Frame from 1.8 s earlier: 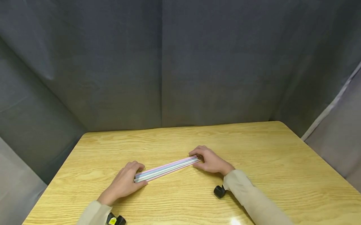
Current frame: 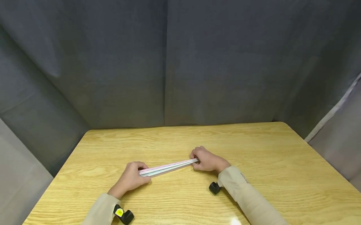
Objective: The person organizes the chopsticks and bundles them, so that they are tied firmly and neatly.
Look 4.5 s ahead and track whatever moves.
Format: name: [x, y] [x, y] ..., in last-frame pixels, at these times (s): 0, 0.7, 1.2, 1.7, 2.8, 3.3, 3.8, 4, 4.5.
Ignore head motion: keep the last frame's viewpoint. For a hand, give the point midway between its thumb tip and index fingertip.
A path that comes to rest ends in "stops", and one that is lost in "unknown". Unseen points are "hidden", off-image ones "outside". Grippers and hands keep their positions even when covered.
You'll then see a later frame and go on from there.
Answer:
left hand: [156, 173] [155, 175] [155, 175] [155, 173] [158, 171] [158, 170] [165, 171] stops
right hand: [198, 162] [198, 161] [199, 162] [200, 160] [199, 149] [197, 147] [201, 146] [202, 146] [202, 143]

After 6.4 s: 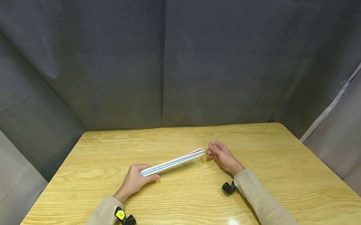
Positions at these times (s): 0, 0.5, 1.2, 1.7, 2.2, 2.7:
yellow rubber band: [209, 155] [209, 150] [208, 150] [198, 154] [195, 154] [191, 152]
right hand: [213, 146] [212, 146] [206, 145] [198, 149] [195, 152] [195, 153]

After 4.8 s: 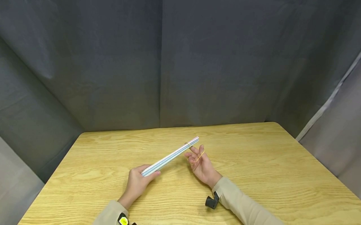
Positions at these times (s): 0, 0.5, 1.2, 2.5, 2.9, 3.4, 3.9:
bunch of pastel chopsticks: [170, 157] [171, 160] [173, 164] [171, 160] [167, 156] stops
yellow rubber band: [195, 152] [199, 156] [202, 157] [194, 155] [188, 148] [187, 153] [184, 154]
right hand: [198, 143] [203, 145] [204, 147] [198, 153] [198, 151] [194, 160] [190, 148]

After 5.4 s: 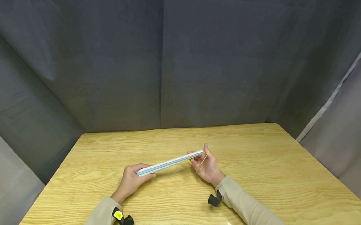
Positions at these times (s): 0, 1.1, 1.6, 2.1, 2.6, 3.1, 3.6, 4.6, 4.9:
yellow rubber band: [198, 159] [194, 160] [191, 161] [191, 161] [191, 160] [189, 161] [189, 163] [189, 165] [189, 166]
right hand: [204, 147] [195, 159] [200, 156] [197, 158] [195, 158] [193, 159] [191, 162] [194, 165] [193, 165]

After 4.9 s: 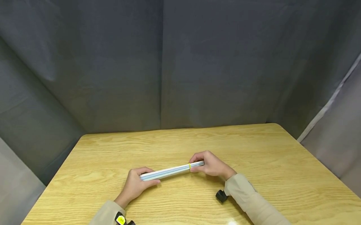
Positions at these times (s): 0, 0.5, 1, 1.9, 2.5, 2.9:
right hand: [194, 166] [192, 169] [188, 172] [192, 167] [187, 169] [188, 170]

